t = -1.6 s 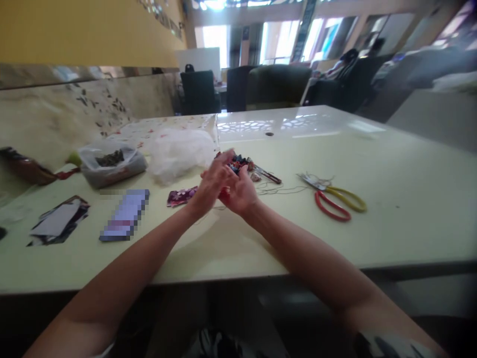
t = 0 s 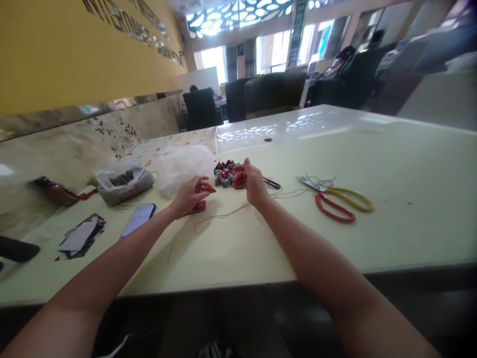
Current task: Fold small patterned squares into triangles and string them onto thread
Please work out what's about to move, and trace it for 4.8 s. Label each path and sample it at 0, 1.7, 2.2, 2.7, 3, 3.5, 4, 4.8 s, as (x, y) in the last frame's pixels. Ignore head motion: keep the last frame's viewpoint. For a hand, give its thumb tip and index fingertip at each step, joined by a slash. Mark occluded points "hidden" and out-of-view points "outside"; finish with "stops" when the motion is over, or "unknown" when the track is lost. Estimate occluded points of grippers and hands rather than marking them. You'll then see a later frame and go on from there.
red fabric triangle: (209, 189) (219, 189) stops
needle with dark thread: (231, 213) (250, 197) stops

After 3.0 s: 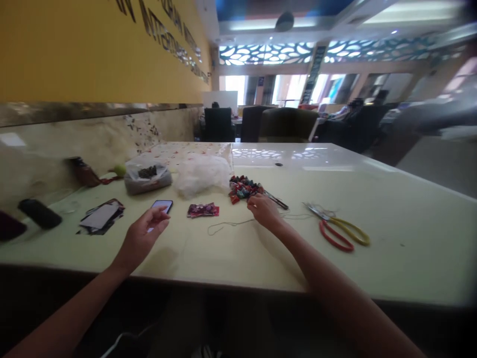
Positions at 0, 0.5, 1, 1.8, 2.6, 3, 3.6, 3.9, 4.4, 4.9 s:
purple patterned fabric piece: (203, 209) (203, 209) (208, 209) (208, 208) (219, 203) (209, 196) (210, 196) (211, 196) (209, 195) (225, 211)
needle with dark thread: (240, 223) (240, 223) (240, 223) (240, 223) (240, 223) (240, 223) (240, 223) (240, 223) (266, 216) (271, 211)
left hand: (169, 220)/(166, 209) (199, 209)/(200, 203) (202, 210)/(203, 208) (202, 210)/(203, 208) (221, 201)/(215, 205) (210, 197)/(206, 187) (210, 197)/(209, 185) (211, 198)/(210, 187) (209, 197)/(212, 192) (230, 209)/(230, 214)
right hand: (250, 205)/(248, 208) (228, 207)/(226, 212) (229, 205)/(229, 210) (226, 209)/(227, 215) (226, 203)/(228, 208) (234, 217)/(233, 223) (234, 222)/(232, 227) (236, 224)/(234, 229) (236, 224)/(234, 229) (227, 203)/(229, 205)

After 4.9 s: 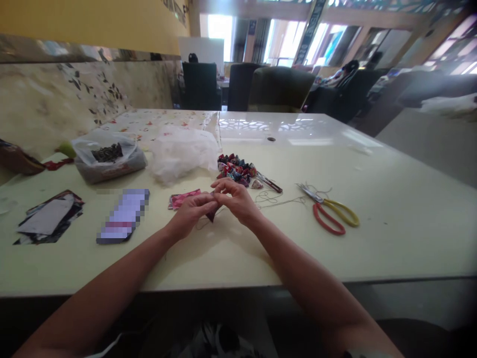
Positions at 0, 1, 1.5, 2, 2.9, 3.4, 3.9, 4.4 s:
purple patterned fabric piece: (212, 209) (167, 175) (186, 182) (182, 183) (176, 185) stops
needle with dark thread: (267, 202) (253, 194) (306, 209) (264, 219) (245, 229) stops
left hand: (218, 203)/(219, 207) (168, 173)/(168, 175) (189, 183)/(193, 180) (173, 178)/(176, 175) (181, 181)/(181, 175) (182, 181)/(182, 177) stops
right hand: (215, 195)/(217, 197) outside (244, 202)/(239, 206) (160, 154)/(161, 174) (323, 190)/(322, 186) (279, 184)/(275, 177) (277, 192)/(272, 194) (215, 219)/(215, 221)

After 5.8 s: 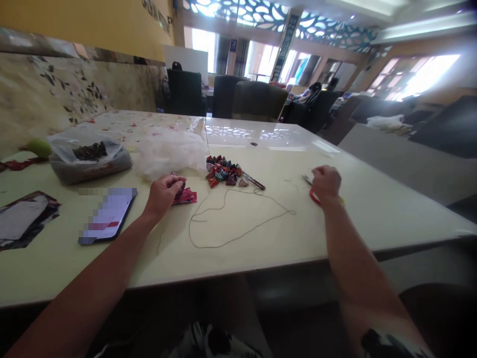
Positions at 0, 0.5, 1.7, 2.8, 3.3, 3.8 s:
purple patterned fabric piece: (179, 189) (176, 190) (183, 188) (169, 180) (125, 149) (206, 182)
needle with dark thread: (238, 234) (238, 234) (229, 240) (225, 193) (217, 205) (239, 215)
left hand: (183, 182)/(185, 181) (182, 183)/(183, 182) (190, 184)/(188, 188) (163, 174)/(163, 174) (125, 148)/(125, 144) (218, 177)/(214, 180)
right hand: (309, 173)/(309, 172) (216, 192)/(211, 193) (209, 193)/(211, 194) (312, 165)/(315, 167) (299, 161)/(302, 160) (218, 184)/(214, 184)

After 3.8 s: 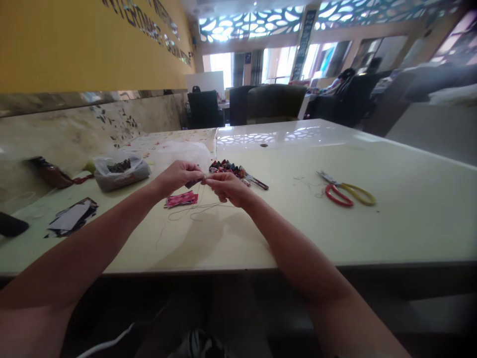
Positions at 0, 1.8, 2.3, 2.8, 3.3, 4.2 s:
purple patterned fabric piece: (195, 181) (133, 197) (157, 229) (161, 210) (204, 195) (199, 194)
needle with dark thread: (210, 207) (244, 218) (220, 227) (217, 238) stops
left hand: (205, 176)/(203, 179) (122, 205)/(125, 195) (153, 241)/(161, 242) (167, 209)/(170, 205) (199, 198)/(204, 194) (198, 197)/(201, 198)
right hand: (204, 182)/(204, 184) (301, 158)/(302, 158) (230, 173)/(232, 178) (200, 195)/(205, 200) (204, 186)/(215, 189) (200, 193)/(205, 198)

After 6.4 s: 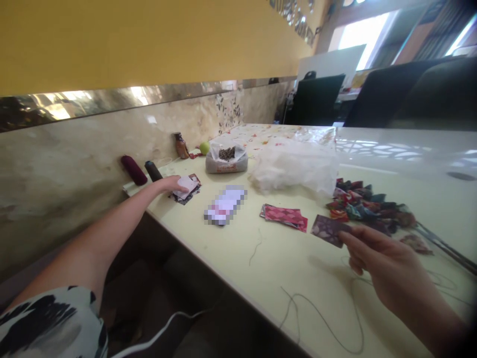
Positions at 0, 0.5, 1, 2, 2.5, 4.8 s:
needle with dark thread: (347, 348) (348, 348) (347, 347) (349, 349) (349, 349) (305, 302)
stack of pale-backed fabric pieces: (186, 187) (181, 184) (186, 188) (178, 168) (182, 175) (189, 186)
left hand: (188, 190)/(183, 183) (184, 185)/(183, 185) (186, 185)/(184, 185) (179, 167)/(178, 164) (181, 168)/(184, 165) (191, 158)/(194, 161)

